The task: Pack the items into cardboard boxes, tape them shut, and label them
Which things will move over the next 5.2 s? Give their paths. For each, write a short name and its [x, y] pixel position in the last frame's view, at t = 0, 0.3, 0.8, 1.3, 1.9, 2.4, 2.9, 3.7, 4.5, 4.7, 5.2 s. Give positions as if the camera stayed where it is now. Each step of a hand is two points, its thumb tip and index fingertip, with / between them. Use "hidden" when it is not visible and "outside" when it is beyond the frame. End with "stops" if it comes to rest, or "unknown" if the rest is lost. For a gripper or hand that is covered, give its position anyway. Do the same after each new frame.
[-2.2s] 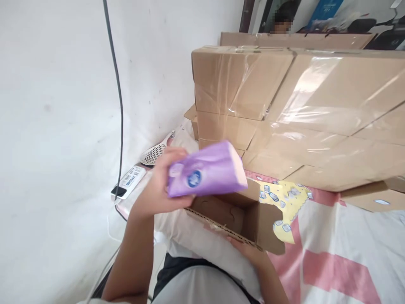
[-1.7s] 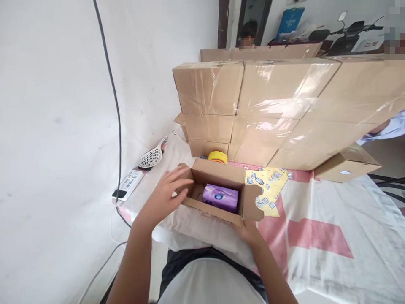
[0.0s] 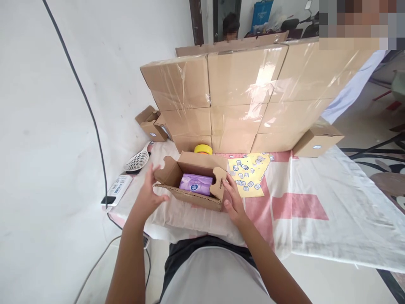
left hand: [171, 190]/[153, 161] [170, 196]/[165, 177] [169, 190]/[166, 181] [177, 185]/[176, 176] [191, 195]/[190, 182] [194, 187]/[184, 188] [191, 186]/[190, 195] [177, 173]/[176, 172] [197, 174]/[200, 175] [195, 170]/[193, 174] [167, 161]/[162, 162]
right hand: [225, 199]/[223, 181] [223, 191]/[221, 185] [222, 190]/[225, 167] [222, 190]/[213, 188] [207, 156]/[201, 155] [199, 154]/[196, 154] [197, 170]/[204, 175] [197, 165]/[191, 167] [201, 167]/[195, 172] [201, 168]/[194, 171] [201, 166]/[193, 167]

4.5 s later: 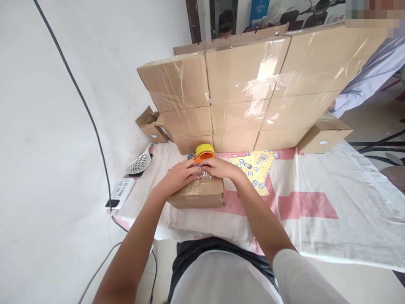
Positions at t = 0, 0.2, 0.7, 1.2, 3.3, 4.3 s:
left hand: [199, 175]/[202, 176] [196, 171]/[195, 175] [168, 163]/[163, 164] [204, 176]/[202, 175] [155, 202]/[155, 215] [137, 217]/[144, 228]
right hand: [203, 168]/[197, 172] [203, 168]/[196, 172] [203, 167]/[195, 167] [202, 172]/[202, 182] [222, 146]/[218, 158] [209, 146]/[206, 152]

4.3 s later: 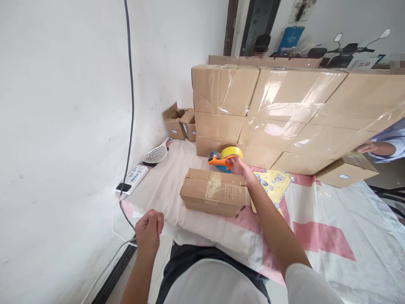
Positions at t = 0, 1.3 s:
orange tape dispenser with yellow roll: [227, 157] [268, 155]
left hand: [156, 207]/[158, 221] [182, 160]/[180, 158]
right hand: [236, 155]/[229, 159] [277, 158]/[268, 156]

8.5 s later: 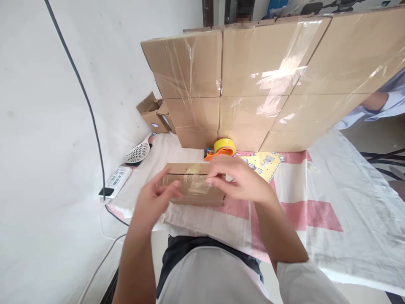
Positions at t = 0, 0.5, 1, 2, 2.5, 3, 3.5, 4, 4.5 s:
strip of clear tape: [193, 180] [199, 172] stops
small blue-and-white label sticker: hidden hidden hidden hidden hidden [254, 169] [259, 167] [256, 180] [258, 182]
left hand: [177, 181]/[168, 170] [193, 187]/[197, 176] [198, 193]/[202, 183] [204, 194]/[208, 189] [204, 195]/[209, 188] [203, 194]/[206, 188] [205, 192]/[209, 184] [257, 192]/[258, 183] [252, 188]/[259, 185]
right hand: [212, 176]/[218, 186] [203, 166]/[208, 172] [206, 167]/[216, 136] [264, 172]/[260, 170] [256, 177]/[254, 172] [254, 171]/[252, 165] [259, 167]/[259, 168] [258, 182]/[258, 178] [261, 180]/[264, 179]

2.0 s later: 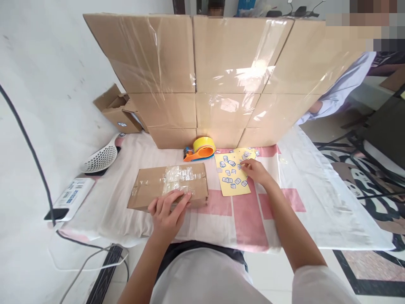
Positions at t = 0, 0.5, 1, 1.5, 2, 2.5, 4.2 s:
small brown cardboard box: [169, 187] [172, 183] [173, 182] [177, 183] stops
small blue-and-white label sticker: hidden hidden [234, 165] [238, 163] [236, 177] [239, 178] [225, 183]
left hand: [185, 199]/[190, 193] [186, 199]/[191, 191] [185, 199]/[188, 192] [187, 196]/[190, 187] [238, 189]/[239, 179] [233, 185]/[239, 182] [229, 188]/[231, 192]
right hand: [243, 167]/[240, 165] [237, 173]/[234, 168] [234, 167]/[232, 161] [239, 163]/[239, 163] [238, 179]/[239, 175] [241, 177]/[244, 175] [232, 182]/[227, 183]

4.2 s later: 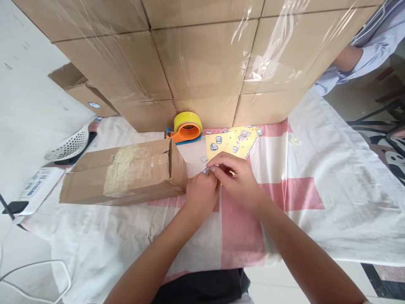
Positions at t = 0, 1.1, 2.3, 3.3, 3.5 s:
small brown cardboard box: [123, 172] [102, 169] [101, 164] [98, 167] [95, 169]
small blue-and-white label sticker: [207, 170] [167, 176] stops
left hand: [216, 176]/[218, 181] [157, 183]/[144, 174] [157, 187]/[144, 176] [153, 180]/[145, 174] [153, 181]/[143, 174]
right hand: [214, 167]/[205, 169] [168, 175]/[171, 168] [159, 198]/[159, 175] [169, 193]/[162, 171] [166, 195]/[163, 169]

